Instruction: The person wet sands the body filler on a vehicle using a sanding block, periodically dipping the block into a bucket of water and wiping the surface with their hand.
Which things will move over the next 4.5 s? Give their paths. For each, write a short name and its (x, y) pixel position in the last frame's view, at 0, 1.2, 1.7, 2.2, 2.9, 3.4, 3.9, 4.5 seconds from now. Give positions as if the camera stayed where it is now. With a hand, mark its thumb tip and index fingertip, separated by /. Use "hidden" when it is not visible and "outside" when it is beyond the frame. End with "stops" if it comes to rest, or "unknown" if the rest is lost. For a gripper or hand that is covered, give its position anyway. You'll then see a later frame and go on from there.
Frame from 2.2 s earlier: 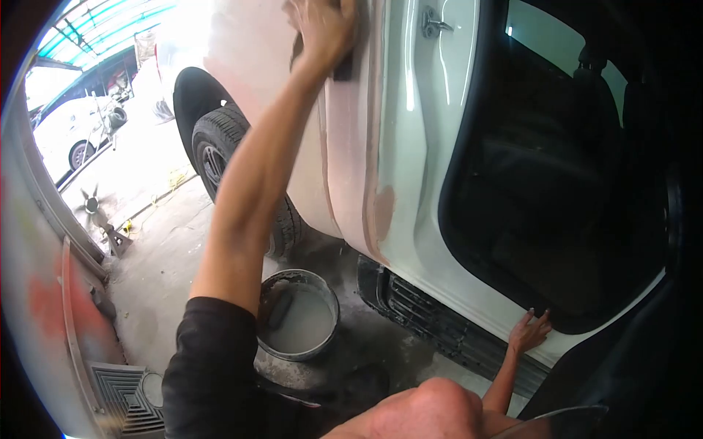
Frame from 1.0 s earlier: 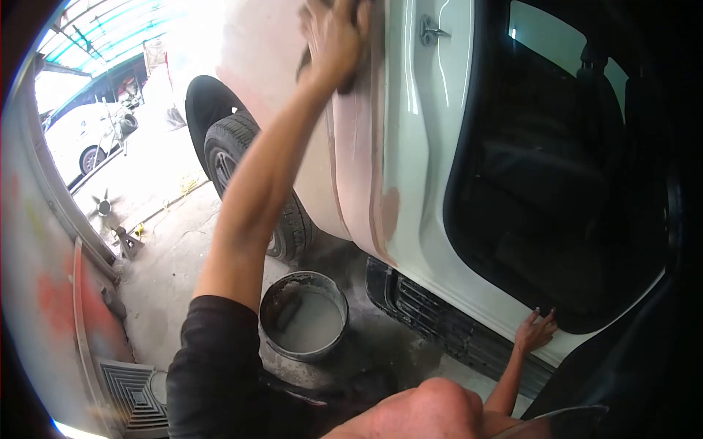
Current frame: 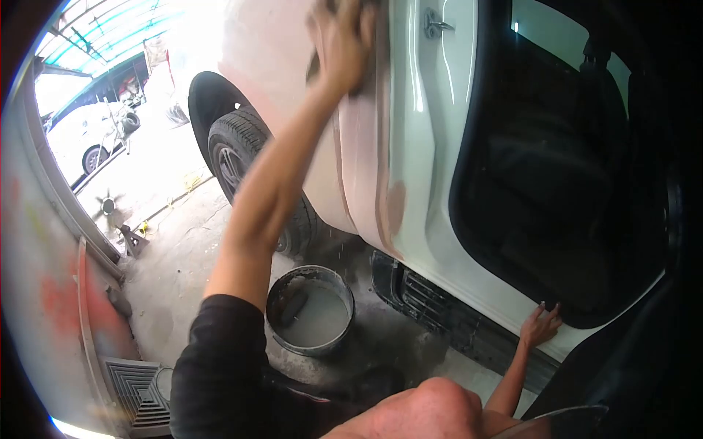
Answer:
sanding block wrapped in sandpaper: (350, 33) (357, 68) (355, 79) (365, 105) (342, 45) (350, 58) stops
left hand: (373, 20)/outside outside (374, 45)/(363, 13) (389, 119)/(384, 89) (371, 9)/outside (378, 41)/(371, 19) (378, 58)/(370, 26) (379, 42)/(361, 12)

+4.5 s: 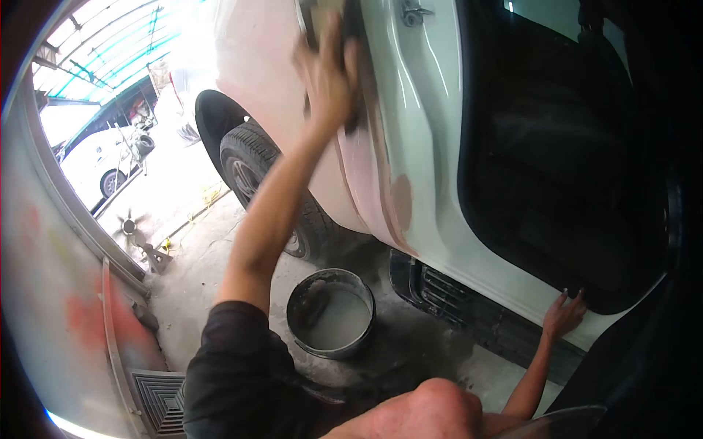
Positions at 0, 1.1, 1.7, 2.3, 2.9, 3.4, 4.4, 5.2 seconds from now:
sanding block wrapped in sandpaper: (335, 57) (338, 60) (335, 46) (340, 74) (353, 87) (330, 48) (322, 24) (325, 32)
left hand: (356, 39)/(333, 12) (360, 52)/(342, 23) (349, 16)/outside (353, 52)/(333, 23) (376, 100)/(364, 68) (345, 24)/outside (340, 12)/outside (345, 10)/outside

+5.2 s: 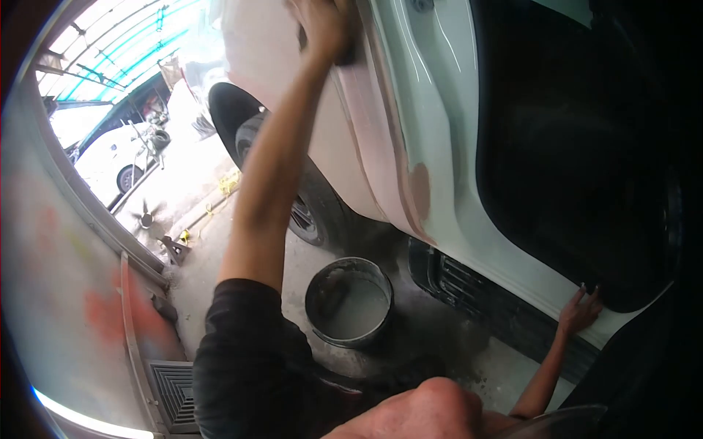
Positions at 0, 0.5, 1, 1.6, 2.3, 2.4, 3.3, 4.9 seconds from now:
sanding block wrapped in sandpaper: (334, 20) (347, 62) (350, 66) (355, 82) (342, 30) (357, 70) (361, 66) (350, 42)
left hand: outside outside (356, 19)/outside (370, 64)/(346, 33) outside (376, 52)/(354, 23) (382, 52)/(362, 19) outside

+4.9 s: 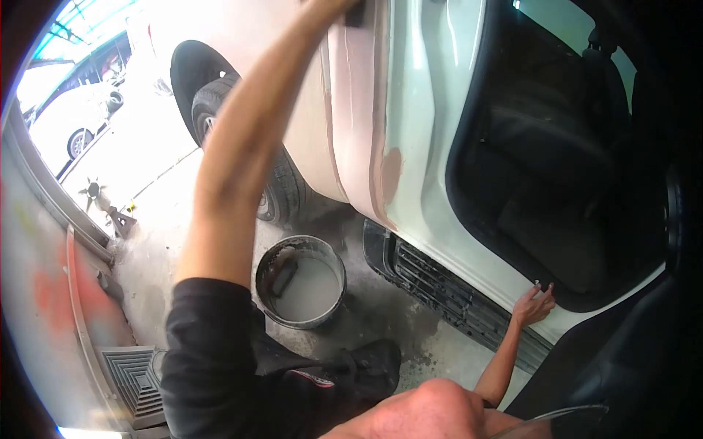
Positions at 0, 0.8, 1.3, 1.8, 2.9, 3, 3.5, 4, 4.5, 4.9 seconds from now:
sanding block wrapped in sandpaper: (354, 12) outside outside (359, 29) outside outside outside (362, 51) (374, 69) (354, 50)
left hand: outside outside outside (378, 15)/outside outside outside outside (387, 55)/(377, 24) (392, 79)/(394, 47) (376, 56)/(368, 19)

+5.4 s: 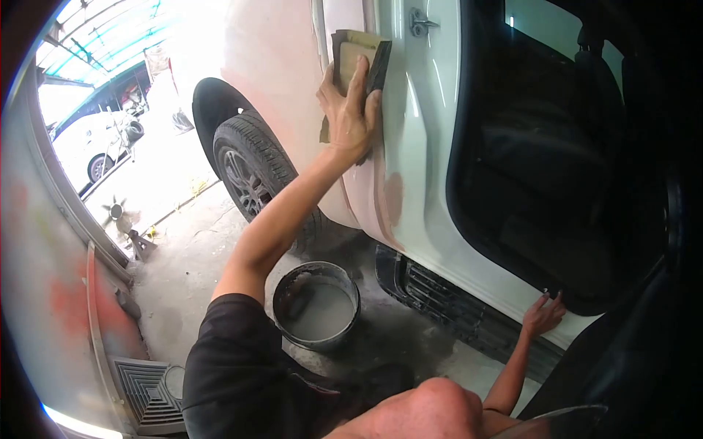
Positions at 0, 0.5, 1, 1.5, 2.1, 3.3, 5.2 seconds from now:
sanding block wrapped in sandpaper: (356, 90) (345, 76) (339, 21) (331, 9) (345, 43) (332, 50) (347, 37)
left hand: (377, 93)/(366, 60) (366, 69)/(348, 36) (361, 4)/outside outside (365, 37)/(352, 7) (353, 16)/outside outside

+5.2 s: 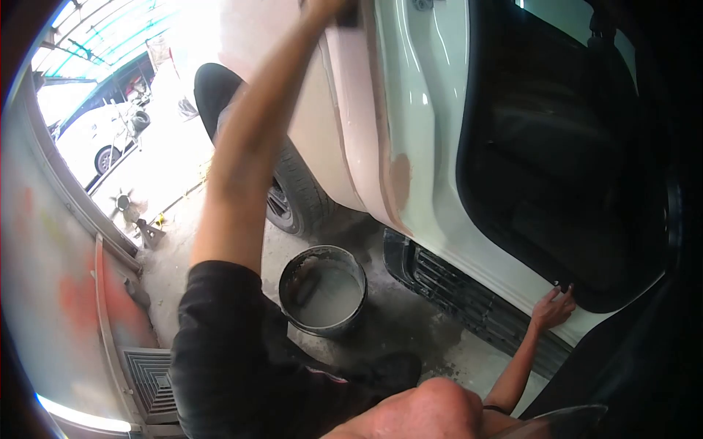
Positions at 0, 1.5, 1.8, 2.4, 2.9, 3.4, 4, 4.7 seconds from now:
sanding block wrapped in sandpaper: (344, 12) (312, 241) (336, 281) (346, 282) (355, 282) (357, 299) stops
left hand: outside (318, 235)/(312, 208) (341, 267)/(346, 255) (365, 288)/(369, 276) (353, 267)/(352, 252) (349, 270)/(358, 278) (338, 303)/(336, 301) (390, 74)/(374, 13)
right hand: (559, 287)/(572, 284) (531, 243)/(547, 238) (349, 159)/(347, 144) (258, 170)/(270, 171) (366, 274)/(369, 282) (358, 285)/(382, 278) (347, 285)/(369, 282) (347, 286)/(369, 283)

